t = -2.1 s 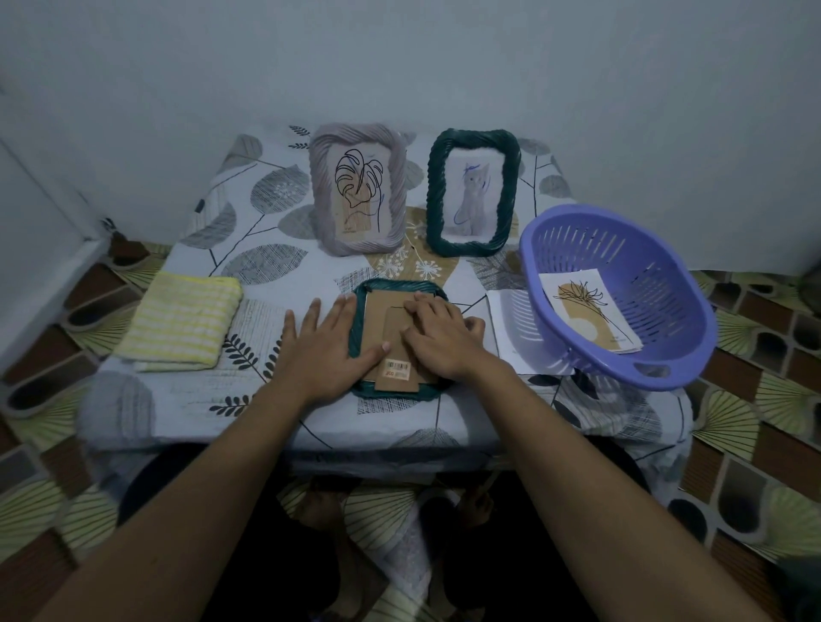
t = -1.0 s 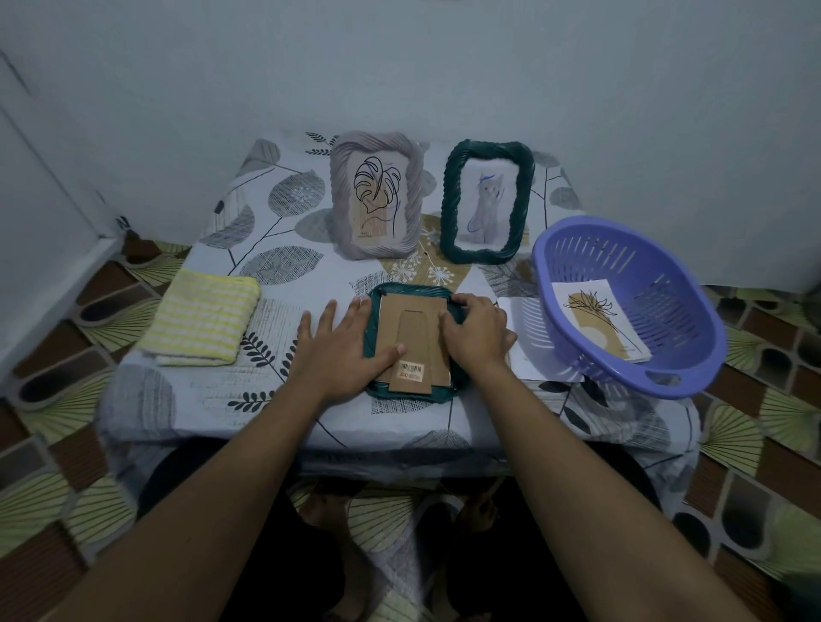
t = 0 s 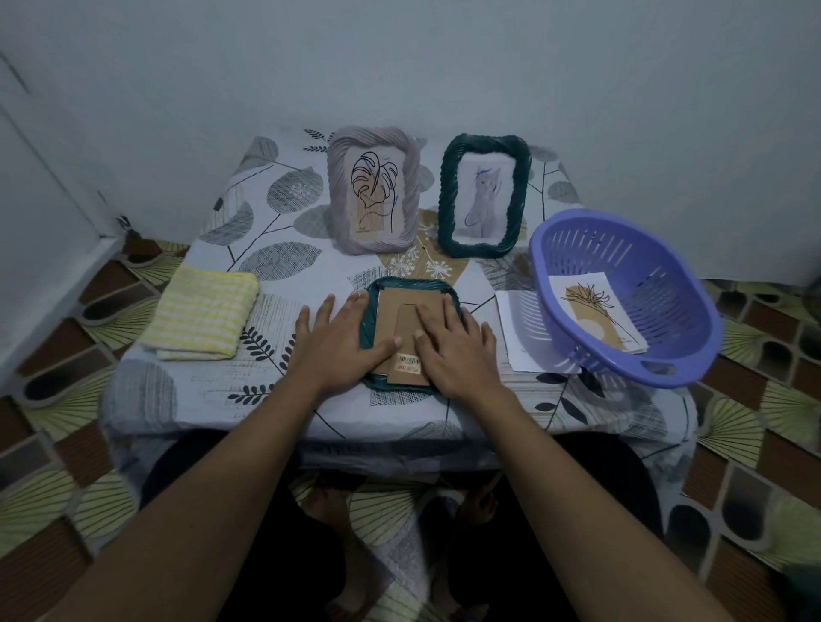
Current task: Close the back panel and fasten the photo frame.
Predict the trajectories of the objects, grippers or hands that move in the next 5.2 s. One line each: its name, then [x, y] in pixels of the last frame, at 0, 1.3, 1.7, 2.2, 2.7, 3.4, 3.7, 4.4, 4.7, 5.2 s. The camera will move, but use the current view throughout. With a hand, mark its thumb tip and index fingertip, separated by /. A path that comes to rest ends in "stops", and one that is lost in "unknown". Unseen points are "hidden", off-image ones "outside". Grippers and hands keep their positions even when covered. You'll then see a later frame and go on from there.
left hand: [399, 336]/[364, 289] [377, 371]/[383, 357] [383, 373]/[382, 358] [383, 358]/[384, 350] [396, 327]/[360, 298] [401, 336]/[363, 298] stops
right hand: [419, 330]/[421, 300] [417, 331]/[420, 304] [418, 331]/[421, 303] [418, 332]/[421, 303] [417, 331]/[420, 303] [454, 353]/[456, 351] [444, 375]/[457, 372] [446, 373]/[446, 372] [446, 373]/[445, 373] [469, 339]/[450, 335]

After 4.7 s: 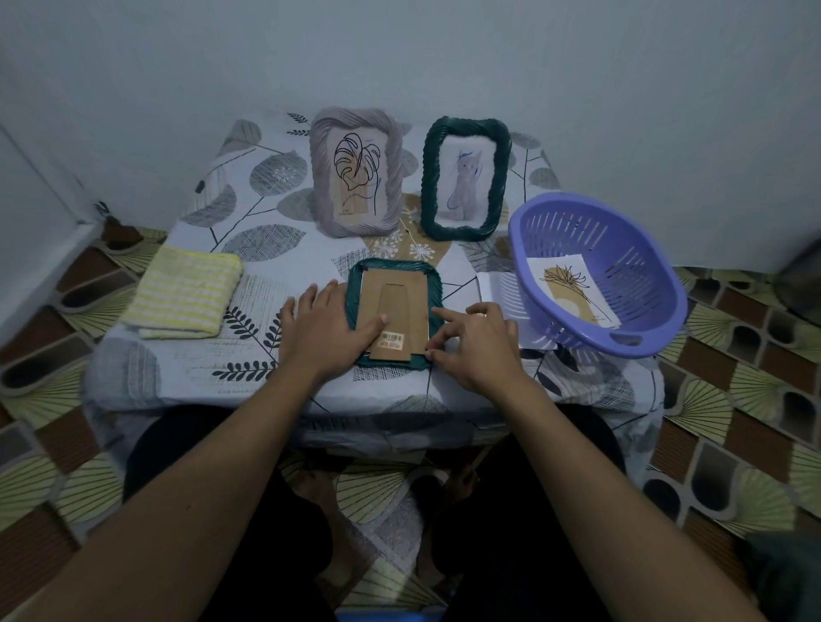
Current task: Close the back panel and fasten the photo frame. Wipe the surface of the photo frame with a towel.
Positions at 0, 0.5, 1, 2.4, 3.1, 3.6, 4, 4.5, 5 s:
green photo frame with rose drawing: [394, 313] [394, 313] [394, 313] [385, 308] [341, 314] [330, 317] [280, 325] stops
yellow checked towel: [183, 292] [183, 292] [183, 292] [183, 292] [183, 292] [183, 292] [183, 282] [253, 270] [262, 306]
left hand: [383, 311]/[344, 279] [383, 312]/[346, 279] [384, 313]/[344, 294] [354, 274]/[373, 282] [286, 314]/[280, 301] [234, 316]/[227, 298] [211, 309]/[220, 288] [227, 244]/[214, 238] [252, 273]/[249, 259]
right hand: [427, 349]/[427, 349] [450, 316]/[431, 313] [398, 318]/[401, 297] [419, 263]/[384, 279] [399, 291]/[385, 297] [397, 296]/[407, 295] [388, 296]/[393, 283] [264, 317]/[268, 278] [288, 237]/[295, 281]

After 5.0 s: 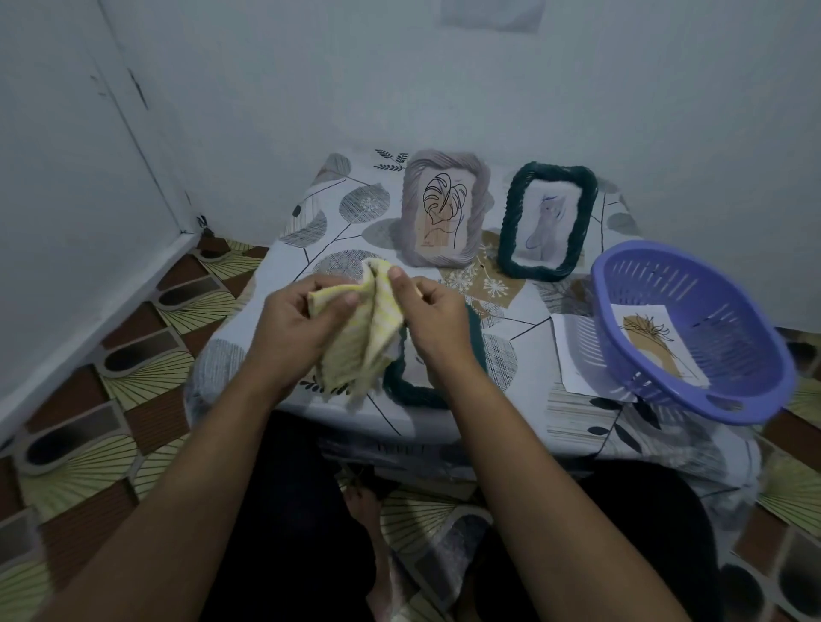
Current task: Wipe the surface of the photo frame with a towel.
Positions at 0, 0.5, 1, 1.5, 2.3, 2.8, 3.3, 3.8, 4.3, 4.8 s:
green photo frame with rose drawing: [421, 362] [421, 362] [421, 362] [421, 362] [421, 362] [456, 350] [477, 333] [517, 338] [562, 343] [576, 347]
yellow checked towel: [359, 327] [358, 339] [353, 329] [371, 361] [366, 347] [368, 343] [389, 334] [407, 317] [426, 351] [418, 357]
left hand: [358, 297]/[355, 284] [358, 283]/[354, 278] [316, 254]/[327, 278] [389, 307]/[386, 269] [379, 310]/[374, 311] [384, 315]/[371, 320] [422, 312]/[413, 298] [470, 312]/[455, 258] [461, 350]/[480, 310] [494, 364]/[494, 310]
right hand: [392, 268]/[389, 307] [402, 290]/[382, 303] [391, 280]/[384, 292] [401, 272]/[407, 295] [474, 337]/[494, 336] [471, 326]/[485, 327] [489, 303]/[478, 300] [487, 289]/[469, 274] [520, 285]/[502, 275] [514, 291]/[495, 281]

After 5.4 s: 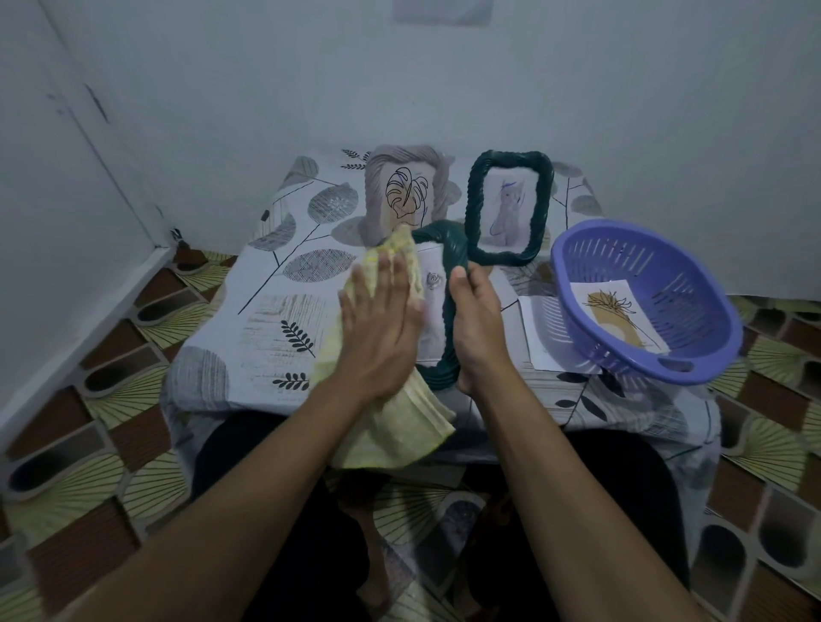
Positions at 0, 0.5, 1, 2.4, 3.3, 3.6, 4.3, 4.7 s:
green photo frame with rose drawing: [426, 304] [419, 296] [430, 285] [436, 290] [431, 321] [425, 311] [417, 320] [421, 318]
yellow checked towel: [385, 359] [386, 375] [412, 402] [410, 360] [380, 354] [394, 360] [383, 355] [379, 344]
left hand: [417, 297]/[399, 252] [379, 280]/[353, 254] [392, 317]/[390, 308] [455, 367]/[455, 305] [352, 249]/[355, 290] [366, 262]/[345, 266] [377, 259]/[361, 261] [390, 250]/[376, 255]
right hand: [454, 274]/[437, 262] [455, 265]/[438, 255] [479, 253]/[466, 240] [479, 269]/[462, 272] [492, 271]/[451, 273] [493, 289]/[467, 283] [454, 266]/[423, 290] [467, 277]/[435, 282]

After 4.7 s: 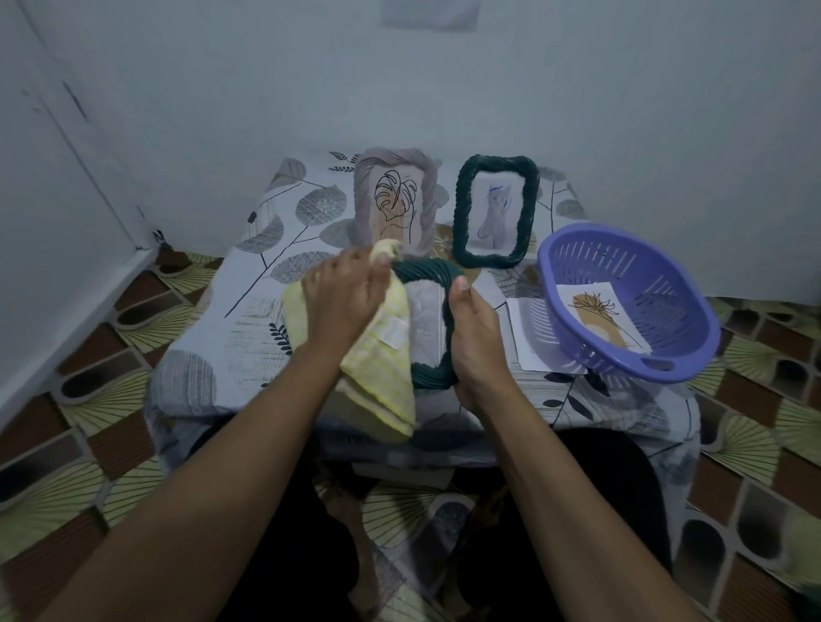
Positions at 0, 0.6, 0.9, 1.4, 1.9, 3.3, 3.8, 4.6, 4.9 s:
green photo frame with rose drawing: [413, 319] [415, 310] [401, 306] [403, 311] [412, 318] [440, 306] [426, 304] [428, 291] [417, 321]
yellow checked towel: [369, 346] [364, 341] [365, 339] [354, 347] [363, 353] [401, 381] [395, 362] [414, 376] [383, 348]
left hand: [380, 252]/[366, 258] [397, 311]/[390, 262] [382, 274]/[333, 242] [359, 271]/[319, 235] [388, 318]/[375, 266] [436, 371]/[434, 315] [442, 311]/[428, 266] [457, 364]/[455, 306] [397, 280]/[363, 237]
right hand: [457, 279]/[425, 284] [464, 263]/[431, 270] [456, 265]/[421, 273] [469, 276]/[434, 279] [475, 284]/[443, 285] [482, 288]/[441, 293] [458, 294]/[418, 300] [473, 283]/[432, 297] [441, 295]/[402, 301]

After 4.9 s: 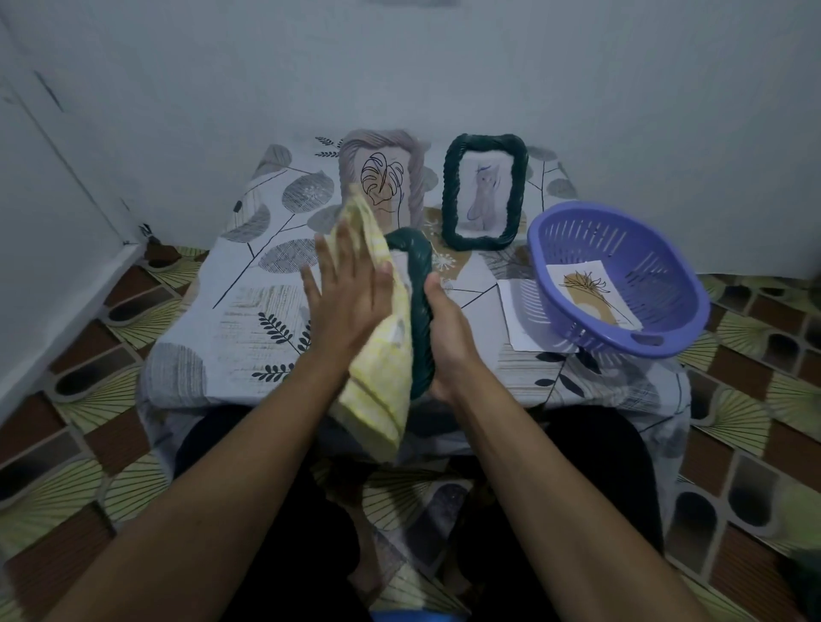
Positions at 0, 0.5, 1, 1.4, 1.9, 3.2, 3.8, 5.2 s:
green photo frame with rose drawing: [405, 305] [398, 252] [413, 256] [409, 289] [414, 279] [380, 300] [387, 292] [408, 296]
yellow checked towel: [372, 333] [398, 329] [406, 346] [376, 325] [387, 334] [377, 339] [389, 343] [285, 330]
left hand: [384, 264]/[348, 222] [442, 309]/[424, 246] [449, 306]/[434, 251] [379, 239]/[341, 196] [400, 302]/[375, 244] [428, 306]/[423, 254] [427, 308]/[409, 255] [300, 320]/[295, 296]
right hand: [429, 278]/[391, 285] [449, 250]/[407, 253] [463, 256]/[425, 267] [436, 265]/[399, 268] [465, 247]/[424, 250] [446, 266]/[412, 276] [453, 258]/[420, 274] [485, 277]/[452, 279]

